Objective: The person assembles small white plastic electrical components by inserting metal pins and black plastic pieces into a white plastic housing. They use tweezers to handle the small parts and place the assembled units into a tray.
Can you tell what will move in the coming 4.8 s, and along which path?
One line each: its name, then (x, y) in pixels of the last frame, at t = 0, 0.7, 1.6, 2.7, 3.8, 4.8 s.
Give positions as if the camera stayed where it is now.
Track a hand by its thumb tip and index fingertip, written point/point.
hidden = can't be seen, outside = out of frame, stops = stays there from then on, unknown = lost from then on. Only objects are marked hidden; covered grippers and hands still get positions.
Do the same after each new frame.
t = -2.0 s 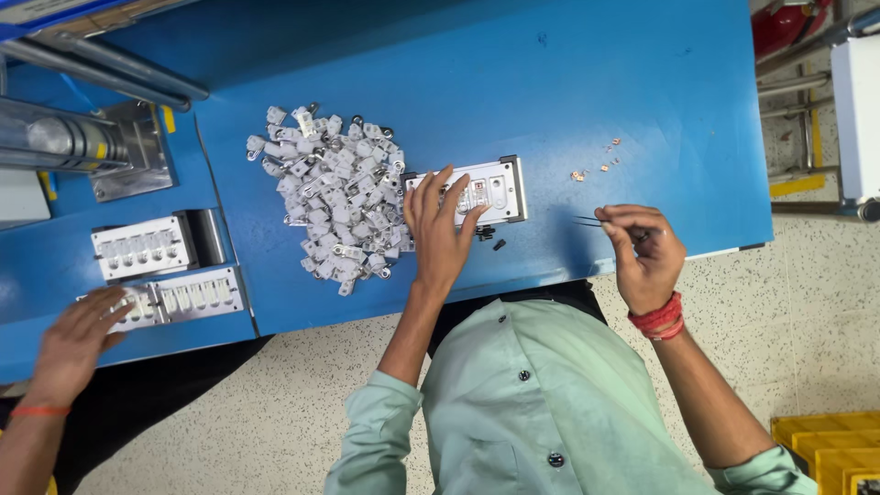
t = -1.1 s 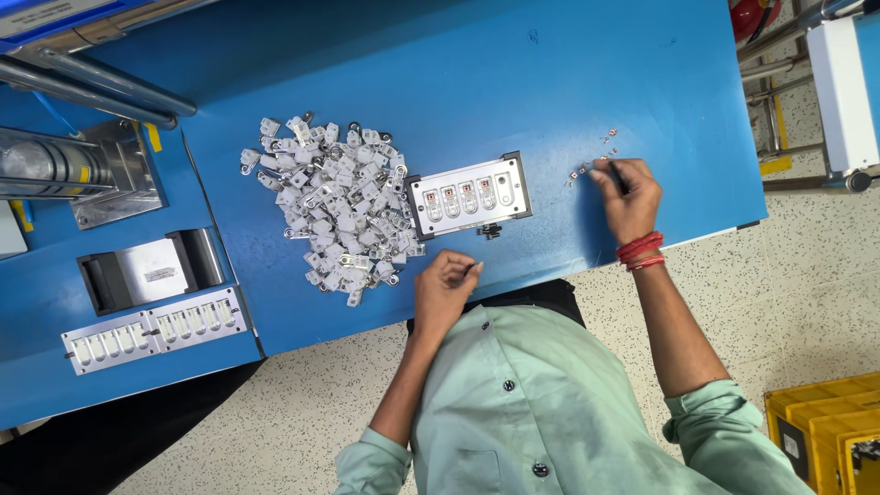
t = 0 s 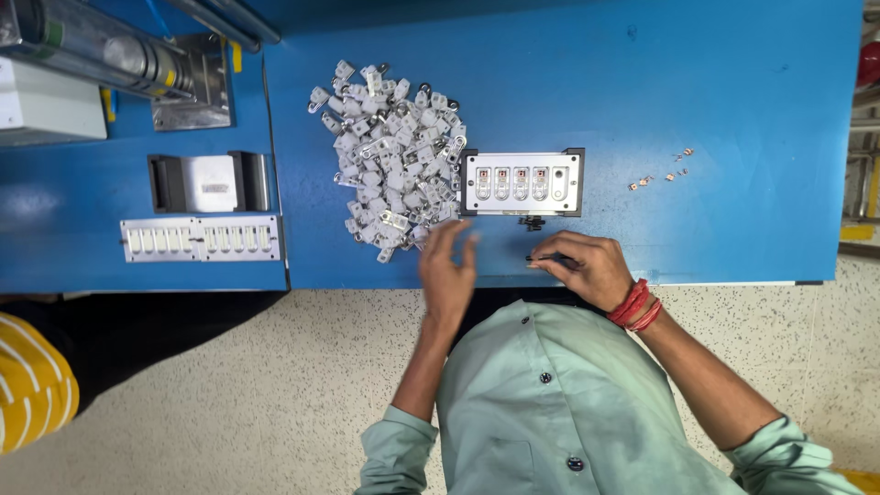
black tweezers: (561, 260) (551, 253) (633, 251) (611, 174) (605, 206) hidden
five-slot metal tray: (521, 183) (521, 183) (521, 183) (532, 174) (358, 62) (409, 65)
white plastic housing: hidden (464, 241) (553, 227) (568, 173) (370, 25) hidden
left hand: (476, 236)/(468, 223) (512, 274)/(517, 259) (575, 231)/(577, 212) (511, 243)/(506, 223) (446, 182)/(454, 164) (425, 102)/(384, 74)
right hand: (536, 267)/(535, 257) (543, 264)/(545, 250) (626, 263)/(628, 249) (575, 189)/(601, 154) (583, 202)/(589, 192) unknown

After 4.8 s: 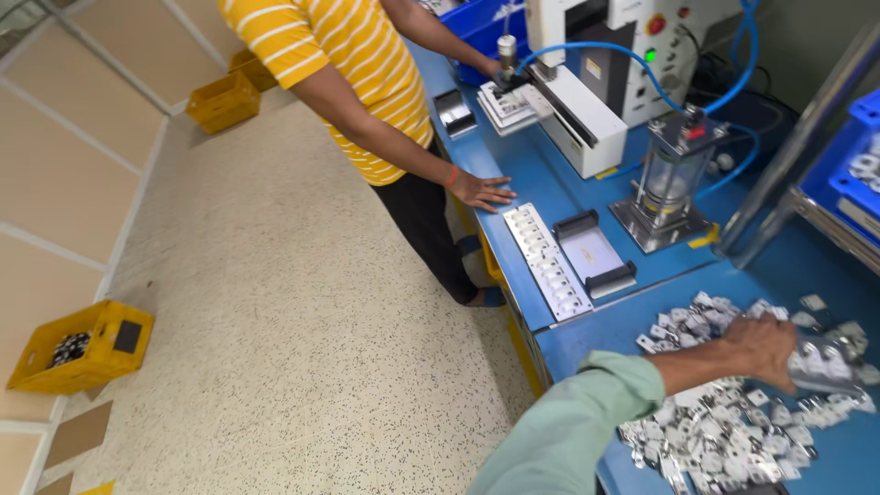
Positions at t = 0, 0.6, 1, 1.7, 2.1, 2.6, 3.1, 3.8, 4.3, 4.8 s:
five-slot metal tray: (818, 364) (609, 284) (606, 257) (644, 261) stops
five-slot metal tray: (561, 287) (561, 287) (561, 287) (611, 334) outside outside stops
left hand: (787, 394)/(780, 336) (599, 258)/(607, 270) (591, 239)/(593, 247) (603, 370)/(631, 314) outside outside outside (859, 466)/(865, 455) outside outside

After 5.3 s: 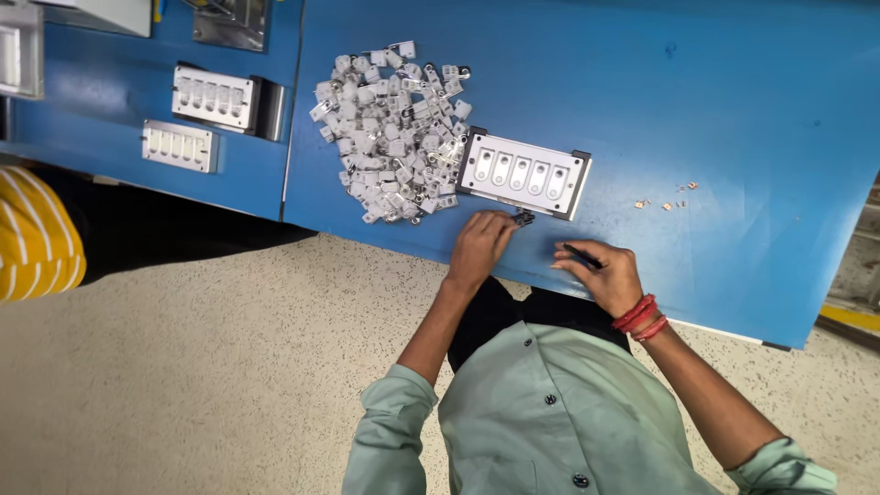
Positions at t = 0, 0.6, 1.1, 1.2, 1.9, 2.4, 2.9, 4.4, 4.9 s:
black tweezers: (582, 256) (534, 245) (524, 244) (525, 240) (520, 244) (535, 241) (561, 242) (577, 247) (688, 232)
white plastic housing: hidden hidden hidden hidden hidden (424, 217) (522, 237) (503, 165) (507, 164)
left hand: (518, 229)/(512, 220) (518, 236)/(532, 226) (508, 233)/(521, 228) (508, 233)/(518, 233) (387, 205)/(411, 185) (437, 198)/(438, 194) (512, 251)/(534, 224) (509, 174)/(504, 143) (526, 232)/(541, 214)
right hand: (562, 262)/(563, 243) (512, 246)/(521, 231) (509, 244)/(517, 231) (511, 240)/(519, 227) (497, 264)/(512, 248) (502, 250)/(524, 243) (534, 240)/(541, 238) (573, 257)/(578, 246) (664, 228)/(677, 220)

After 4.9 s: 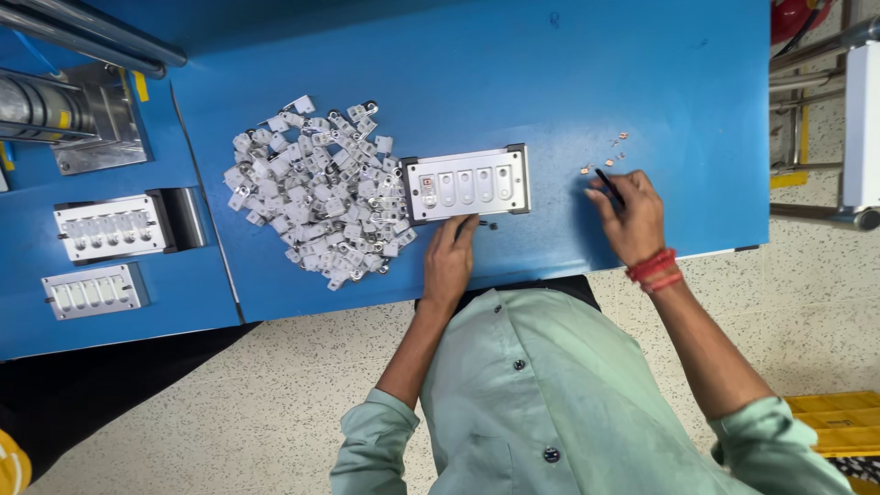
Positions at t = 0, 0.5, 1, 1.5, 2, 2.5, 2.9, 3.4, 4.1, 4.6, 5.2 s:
black tweezers: (609, 188) (573, 207) (496, 269) (487, 268) (501, 264) (536, 257) (506, 262) (544, 243) (580, 222) (501, 261) (504, 262)
white plastic housing: hidden hidden hidden hidden (423, 242) (481, 256) (478, 254) (448, 179) stops
left hand: (468, 240)/(475, 219) (463, 238)/(460, 216) (475, 261)/(484, 254) (469, 265)/(480, 256) (430, 244)/(418, 238) (491, 259)/(492, 235) (489, 264)/(493, 237) (459, 190)/(439, 157) (488, 239)/(492, 228) (477, 260)/(479, 252) (399, 217)/(393, 200)
right hand: (588, 192)/(595, 181) (551, 216)/(555, 198) (483, 270)/(478, 251) (472, 274)/(473, 255) (477, 279)/(481, 259) (518, 264)/(514, 254) (512, 280)/(509, 271) (547, 250)/(552, 243) (550, 224)/(551, 211) (492, 267)/(479, 246) (481, 273)/(484, 255)

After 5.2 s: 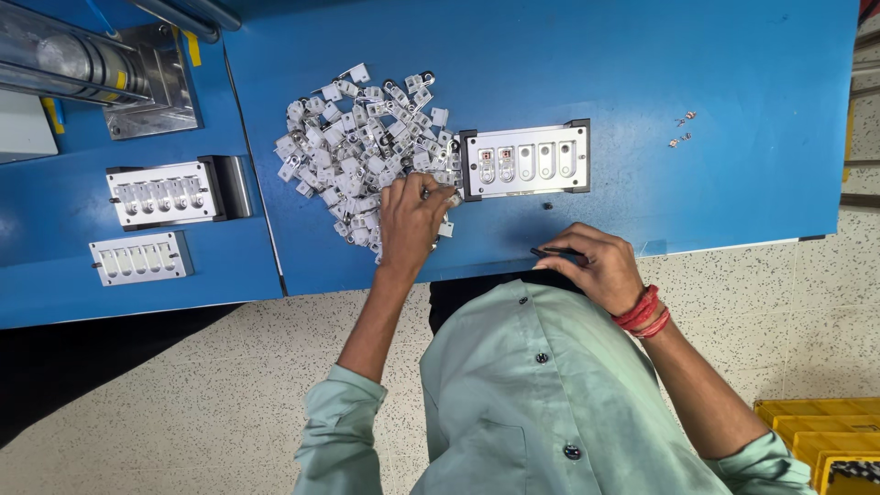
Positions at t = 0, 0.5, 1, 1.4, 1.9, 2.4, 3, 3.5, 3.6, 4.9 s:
black tweezers: (564, 256) (580, 236) (579, 255) (609, 232) (703, 174) (617, 250) (557, 270) (557, 261) (559, 262) (571, 252)
white plastic housing: hidden (540, 251) (534, 242) (524, 167) stops
white plastic housing: hidden hidden hidden hidden hidden hidden hidden (460, 230) (475, 235) (533, 239)
left hand: (451, 204)/(447, 186) (545, 258)/(550, 228) (543, 246)/(554, 221) (536, 179)/(526, 151) (557, 230)/(557, 211) (547, 229)/(556, 227) (533, 270)/(534, 249) (456, 243)/(456, 223) (476, 240)/(468, 226) (543, 253)/(553, 227)
right hand: (539, 265)/(543, 248) (550, 247)/(558, 236) (580, 272)/(580, 262) (608, 244)/(613, 236) (675, 168)/(689, 152) (586, 254)/(591, 239) (543, 273)/(538, 259) (535, 271)/(536, 262) (537, 270)/(538, 259) (575, 269)/(572, 258)

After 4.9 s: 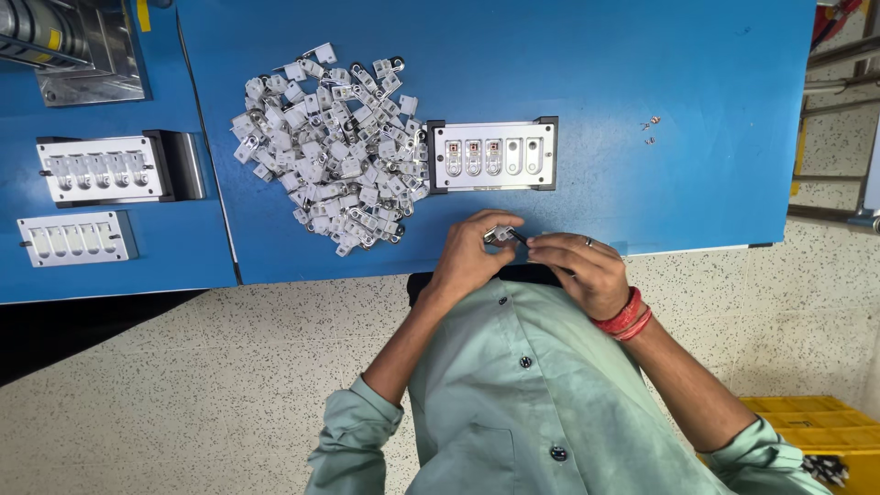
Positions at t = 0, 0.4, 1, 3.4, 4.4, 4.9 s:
black tweezers: (533, 246) (556, 223) (612, 176) (616, 204) (573, 232) (556, 236)
white plastic housing: (500, 235) (525, 223) (506, 159) stops
handful of black plastic pieces: hidden hidden hidden outside (488, 205) (488, 205)
left hand: (509, 248)/(519, 222) (519, 266)/(516, 206) (429, 223)/(421, 197) outside (507, 237)/(510, 237) (508, 246)/(511, 237)
right hand: (537, 263)/(534, 252) (522, 233)/(531, 207) (580, 168)/(596, 157) (601, 191)/(611, 190) (548, 230)/(551, 219) (530, 240)/(531, 226)

